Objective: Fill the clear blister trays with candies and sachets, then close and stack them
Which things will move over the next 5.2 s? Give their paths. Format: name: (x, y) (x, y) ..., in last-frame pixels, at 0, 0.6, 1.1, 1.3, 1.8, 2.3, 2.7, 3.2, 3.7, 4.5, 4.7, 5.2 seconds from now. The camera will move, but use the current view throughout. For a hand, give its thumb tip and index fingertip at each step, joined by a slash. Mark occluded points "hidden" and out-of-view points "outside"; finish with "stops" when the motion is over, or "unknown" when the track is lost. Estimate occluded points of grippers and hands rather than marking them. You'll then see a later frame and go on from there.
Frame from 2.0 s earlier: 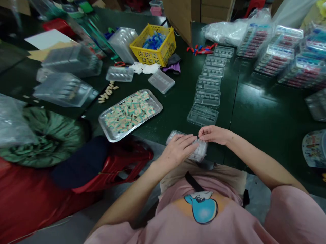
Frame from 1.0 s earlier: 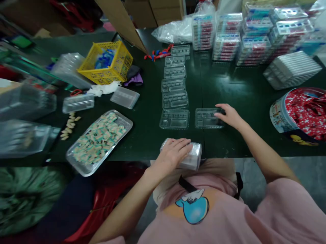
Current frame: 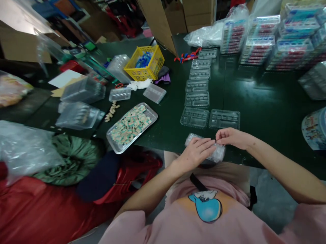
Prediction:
stack of clear blister trays: (205, 147) (206, 145) (208, 140) (208, 140) (205, 140) (206, 141) (206, 137) (198, 132) (194, 134) (195, 133) (194, 136) (195, 130)
clear blister tray: hidden (212, 128) (228, 95) (222, 99) stops
clear blister tray: hidden hidden hidden hidden hidden hidden (220, 95) (224, 83) (218, 84) stops
clear blister tray: hidden hidden hidden hidden hidden hidden hidden hidden hidden (196, 118) (206, 84) (224, 66)
left hand: (209, 153)/(215, 148) (209, 150)/(216, 146) (212, 143)/(218, 140) (213, 142)/(218, 138) (211, 143)/(217, 139) (210, 145)/(217, 142) (210, 137)/(216, 133) (202, 130)/(207, 126) (198, 139)/(204, 133) (198, 139)/(206, 133) (198, 138)/(205, 133) (197, 131)/(205, 130)
right hand: (216, 144)/(217, 141) (223, 121)/(224, 119) (237, 88)/(237, 85) (230, 92)/(232, 90) (218, 138)/(215, 134) (216, 139)/(216, 135) (235, 90)/(234, 87) (232, 77)/(230, 76) (204, 125)/(202, 124) (204, 114)/(202, 113) (218, 77)/(218, 75) (236, 60)/(234, 60)

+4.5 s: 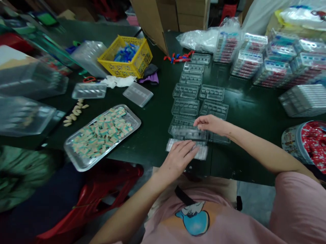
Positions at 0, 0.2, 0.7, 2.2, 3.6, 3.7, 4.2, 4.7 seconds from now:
stack of clear blister trays: (187, 149) (186, 153) (187, 145) (187, 158) (179, 147) (179, 148) (173, 153) (164, 186)
clear blister tray: (190, 133) (201, 94) (217, 75) (216, 79) stops
left hand: (191, 156)/(199, 150) (190, 155)/(198, 150) (190, 148)/(198, 145) (192, 166)/(199, 160) (185, 147)/(190, 144) (185, 147)/(191, 144) (178, 158)/(185, 150) (165, 185)/(174, 177)
right hand: (198, 127)/(196, 126) (214, 89)/(213, 87) (229, 71)/(227, 71) (199, 155)/(201, 155) unknown

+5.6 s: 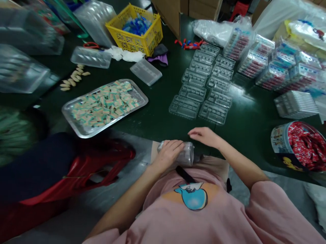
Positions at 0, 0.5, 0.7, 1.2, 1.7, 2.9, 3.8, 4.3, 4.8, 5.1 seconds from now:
stack of clear blister trays: (177, 152) (170, 166) (170, 167) (171, 172) (172, 172) (207, 149) (208, 157) (250, 146) (248, 132) (247, 128)
clear blister tray: hidden hidden hidden (180, 125) (171, 131) (170, 121) stops
left hand: (181, 150)/(185, 145) (172, 168)/(179, 163) (173, 172)/(180, 166) (173, 173)/(180, 167) (176, 171)/(182, 166) (211, 157)/(221, 155) (212, 161)/(219, 158) (258, 152)/(262, 150) (253, 135)/(258, 137) (254, 132)/(257, 133)
right hand: (192, 133)/(189, 132) (180, 160)/(179, 157) (180, 164)/(181, 158) (194, 126)/(195, 124) (183, 143)/(178, 139) (218, 148)/(219, 149) (213, 140)/(211, 133) (266, 146)/(262, 150) (262, 132)/(257, 135) (260, 128)/(257, 131)

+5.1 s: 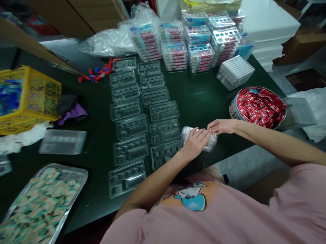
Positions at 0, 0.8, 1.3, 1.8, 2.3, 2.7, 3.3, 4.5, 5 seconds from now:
stack of clear blister trays: (199, 138) (198, 138) (197, 136) (197, 126) (192, 113) (192, 112) (196, 117) (196, 116) (198, 120)
clear blister tray: hidden (197, 130) (196, 99) (180, 84) (177, 78) stops
clear blister tray: hidden hidden hidden hidden hidden hidden (191, 96) (183, 92) (183, 92)
left hand: (206, 139)/(211, 136) (205, 140)/(209, 136) (204, 131)/(207, 128) (203, 119)/(203, 117) (198, 112)/(201, 109) (198, 113)/(202, 109) (202, 116)/(206, 114) (202, 116)/(206, 112) (205, 120)/(208, 117)
right hand: (207, 134)/(210, 133) (205, 128)/(208, 127) (202, 91)/(203, 89) (187, 91)/(184, 88) (189, 99)/(189, 101) (202, 108)/(202, 110) (198, 90)/(200, 89) (206, 111)/(207, 112) (207, 108)/(209, 107)

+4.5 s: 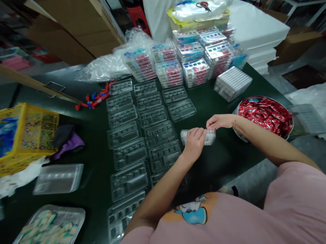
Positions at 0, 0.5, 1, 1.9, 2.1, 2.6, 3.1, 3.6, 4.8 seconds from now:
stack of clear blister trays: (198, 137) (201, 142) (204, 145) (217, 160) (216, 163) (213, 168) (217, 180) (217, 186) (220, 186)
clear blister tray: hidden (199, 129) (190, 126) stops
clear blister tray: hidden hidden hidden (210, 141) (208, 145) (199, 141) stops
left hand: (205, 136)/(208, 132) (209, 141)/(211, 138) (211, 143)/(213, 139) (224, 160)/(225, 154) (225, 162)/(225, 158) (221, 168)/(223, 162) (225, 185)/(230, 180) (226, 191)/(232, 186) (229, 192)/(235, 188)
right hand: (209, 132)/(210, 131) (209, 126)/(211, 125) (198, 113)/(200, 112) (215, 134)/(219, 133) (211, 136)/(214, 135) (218, 157)/(219, 155) (231, 182)/(228, 176) (232, 186)/(228, 182) (236, 192)/(230, 184)

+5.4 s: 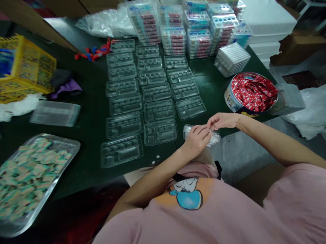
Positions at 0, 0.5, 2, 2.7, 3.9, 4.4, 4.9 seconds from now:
stack of clear blister trays: (202, 135) (203, 154) (190, 90) (179, 89) (207, 114) (207, 120) (203, 117)
clear blister tray: hidden hidden (194, 71) (202, 70) (207, 61) stops
left hand: (210, 138)/(213, 135) (212, 152)/(213, 150) (197, 90)/(202, 87) (185, 91)/(191, 86) (212, 114)/(219, 111) (209, 125)/(219, 124) (206, 125)/(215, 123)
right hand: (212, 131)/(209, 128) (203, 119)/(204, 117) (205, 69)/(208, 71) (208, 70)/(208, 65) (232, 99)/(228, 102) (219, 123)/(215, 124) (215, 124)/(211, 124)

